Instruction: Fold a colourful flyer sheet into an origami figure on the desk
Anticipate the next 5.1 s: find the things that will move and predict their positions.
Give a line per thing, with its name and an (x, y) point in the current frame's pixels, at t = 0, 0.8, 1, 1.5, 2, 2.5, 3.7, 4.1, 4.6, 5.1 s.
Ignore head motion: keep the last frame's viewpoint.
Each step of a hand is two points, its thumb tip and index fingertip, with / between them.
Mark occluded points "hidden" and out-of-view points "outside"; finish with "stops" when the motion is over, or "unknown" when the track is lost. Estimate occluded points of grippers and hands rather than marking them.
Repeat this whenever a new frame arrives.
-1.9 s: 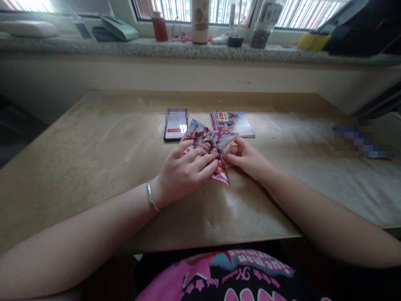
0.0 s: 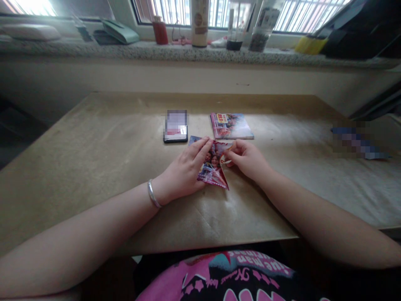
colourful creased flyer sheet: (212, 161) (211, 164) (210, 164) (208, 156) (205, 155) (206, 158) (210, 145) stops
left hand: (210, 177)/(214, 142) (211, 175)/(214, 140) (211, 172)/(212, 138) (205, 164)/(208, 138) (210, 168)/(204, 130) (207, 173)/(210, 144) (193, 142)/(187, 131) (197, 148)/(199, 145) (198, 154)/(201, 149) (197, 153)/(198, 147)
right hand: (220, 152)/(230, 155) (220, 158)/(223, 158) (222, 158)/(222, 159) (225, 160)/(221, 150) (217, 165)/(213, 156) (217, 160)/(216, 153) (227, 156)/(235, 153) (222, 161)/(229, 158) (221, 162)/(230, 161) (225, 157)/(224, 156)

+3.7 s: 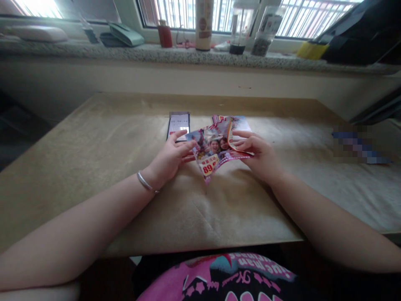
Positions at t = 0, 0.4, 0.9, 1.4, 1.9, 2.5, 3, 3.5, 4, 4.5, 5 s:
colourful creased flyer sheet: (214, 146) (212, 147) (212, 149) (212, 148) (211, 151) (213, 153) (216, 154) (211, 156) (215, 148) (220, 148) (222, 152)
left hand: (197, 142)/(191, 132) (202, 149)/(203, 145) (202, 155)/(204, 150) (201, 154)/(202, 147) (216, 171)/(211, 135) (211, 153)/(214, 150) (212, 155)/(220, 152) (219, 162)/(221, 155) (215, 158)/(213, 157) (212, 155)/(210, 155) (212, 155)/(208, 156)
right hand: (231, 157)/(239, 154) (226, 162)/(233, 159) (225, 162)/(233, 162) (228, 158)/(227, 157) (229, 156)/(226, 159) (221, 158)/(222, 156) (226, 156)/(226, 159) (226, 159)/(223, 161) (225, 155)/(224, 152) (230, 155)/(226, 152) (233, 152)/(231, 148)

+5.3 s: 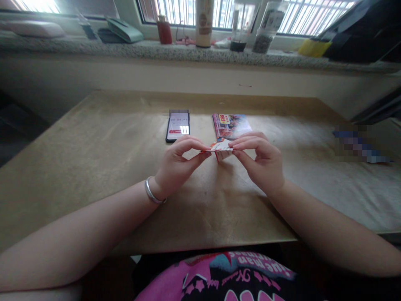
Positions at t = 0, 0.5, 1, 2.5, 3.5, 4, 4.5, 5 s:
colourful creased flyer sheet: (221, 149) (220, 148) (223, 147) (219, 157) (220, 154) (221, 153) (218, 143) (216, 147)
left hand: (210, 155)/(210, 152) (208, 154)/(206, 153) (210, 154)/(206, 155) (221, 163)/(213, 166) (217, 160)/(208, 164) (216, 160)/(209, 163) (208, 151)/(206, 153) (204, 155)/(205, 163)
right hand: (233, 152)/(233, 151) (233, 151)/(234, 151) (233, 153)/(233, 154) (225, 161)/(225, 164) (233, 158)/(230, 161) (233, 158)/(231, 160) (233, 153)/(230, 153) (237, 148)/(237, 130)

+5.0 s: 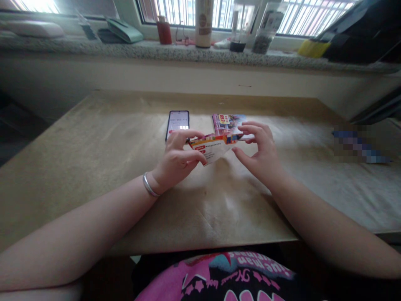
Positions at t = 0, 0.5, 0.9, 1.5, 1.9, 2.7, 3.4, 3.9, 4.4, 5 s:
colourful creased flyer sheet: (216, 147) (217, 157) (217, 165) stops
left hand: (204, 156)/(204, 164) (196, 161)/(217, 157) (205, 172)/(205, 168) (215, 185)/(215, 180) (216, 193)/(222, 184) (215, 199)/(223, 196) (216, 201)/(221, 199) (218, 198)/(222, 195) (218, 192)/(219, 187) (218, 190)/(217, 188)
right hand: (236, 149)/(236, 131) (232, 157)/(231, 160) (236, 171)/(237, 173) (235, 177)/(229, 178) (237, 175)/(229, 174) (232, 178)/(226, 177) (228, 179)/(226, 178) (234, 176)/(231, 173) (231, 174)/(230, 175) (230, 167)/(230, 166)

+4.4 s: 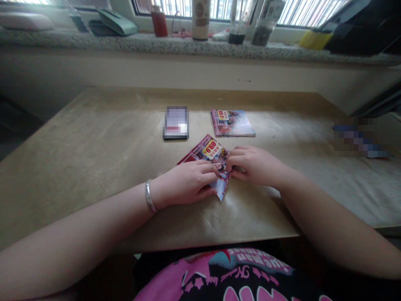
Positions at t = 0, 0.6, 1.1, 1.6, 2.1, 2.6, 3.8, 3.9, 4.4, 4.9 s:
colourful creased flyer sheet: (217, 163) (216, 162) (217, 163) (217, 164) (216, 160) (212, 156) (218, 161) (218, 161) (218, 164) (221, 164)
left hand: (217, 191)/(218, 185) (217, 188)/(216, 186) (216, 188)/(217, 186) (217, 189)/(216, 187) (212, 182)/(219, 161) (214, 178)/(221, 168) (225, 192)/(227, 177) (222, 187)/(228, 176) (221, 194)/(229, 174) (221, 195)/(225, 172)
right hand: (230, 172)/(229, 172) (229, 164)/(229, 163) (233, 160)/(234, 163) (238, 164)/(238, 165) (237, 157)/(234, 159) (231, 152)/(233, 153) (230, 151)/(225, 153) (230, 152)/(224, 153) (229, 155)/(224, 153) (234, 146)/(230, 145)

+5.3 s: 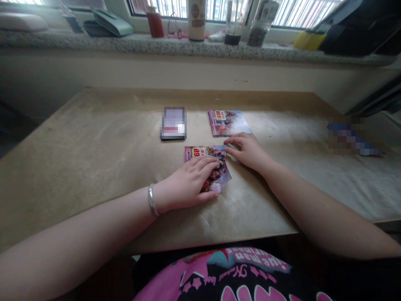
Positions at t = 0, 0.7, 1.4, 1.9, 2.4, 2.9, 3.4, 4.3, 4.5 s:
colourful creased flyer sheet: (213, 165) (212, 163) (213, 154) (211, 151) (209, 152) (210, 157) (210, 159) (208, 166) (206, 167)
left hand: (217, 195)/(221, 165) (217, 195)/(225, 170) (212, 185)/(221, 160) (212, 178)/(221, 172) (213, 181)/(222, 174) (212, 180)/(216, 155) (212, 181)/(216, 144) (214, 182)/(216, 143) (207, 181)/(214, 143)
right hand: (224, 149)/(224, 144) (225, 150)/(228, 148) (226, 145)/(235, 139) (226, 144)/(234, 136) (225, 149)/(232, 148) (225, 152)/(232, 153) (222, 155)/(228, 155) (221, 162)/(221, 163) (218, 164)/(217, 165)

